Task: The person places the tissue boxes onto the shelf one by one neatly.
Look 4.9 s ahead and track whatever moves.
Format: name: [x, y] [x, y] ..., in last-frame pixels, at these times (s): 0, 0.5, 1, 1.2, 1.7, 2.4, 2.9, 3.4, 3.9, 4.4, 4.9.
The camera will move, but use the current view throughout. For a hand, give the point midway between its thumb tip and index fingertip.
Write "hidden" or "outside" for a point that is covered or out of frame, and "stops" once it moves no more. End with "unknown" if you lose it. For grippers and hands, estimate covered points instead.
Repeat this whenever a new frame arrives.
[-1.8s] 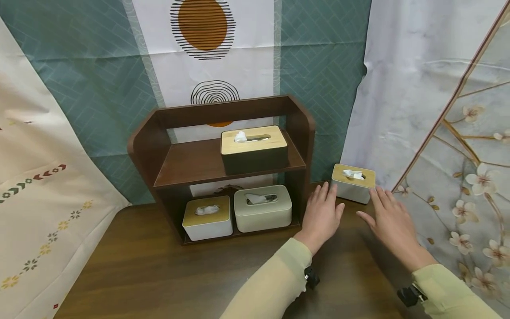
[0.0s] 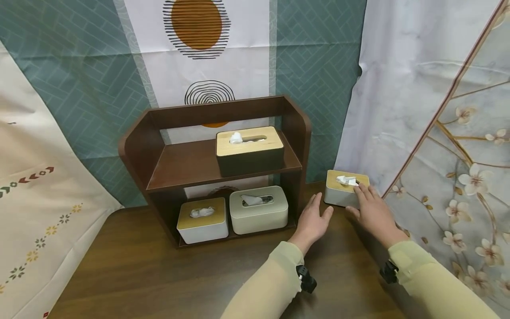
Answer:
light gray tissue box with wooden lid: [347, 188] [346, 199] [345, 210] [343, 214] [344, 217] [344, 220] [341, 226] [323, 226] [299, 228] [261, 226] [224, 230]
left hand: [324, 200] [325, 203] [329, 209] [329, 212] [328, 216] [329, 220] [325, 227] [306, 226] [280, 230] [243, 232] [202, 239]
right hand: [350, 198] [351, 211] [351, 223] [350, 228] [358, 224] [359, 224] [358, 231] [344, 233] [319, 231] [283, 228] [249, 230]

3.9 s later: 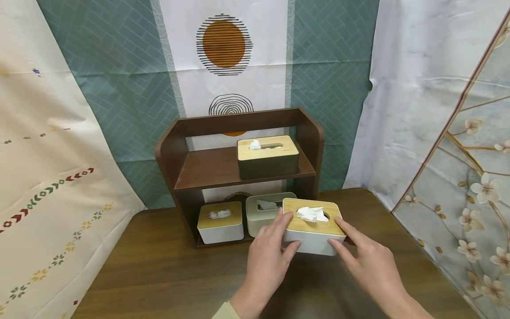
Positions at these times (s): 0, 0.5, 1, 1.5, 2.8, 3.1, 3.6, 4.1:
light gray tissue box with wooden lid: [313, 225] [279, 221] [245, 222] [219, 205] [205, 168] [205, 166] [204, 161] [206, 159]
left hand: [295, 229] [260, 228] [224, 232] [196, 214] [181, 171] [181, 169] [184, 165] [185, 164]
right hand: [331, 231] [298, 225] [267, 225] [242, 207] [225, 168] [225, 171] [234, 160] [233, 160]

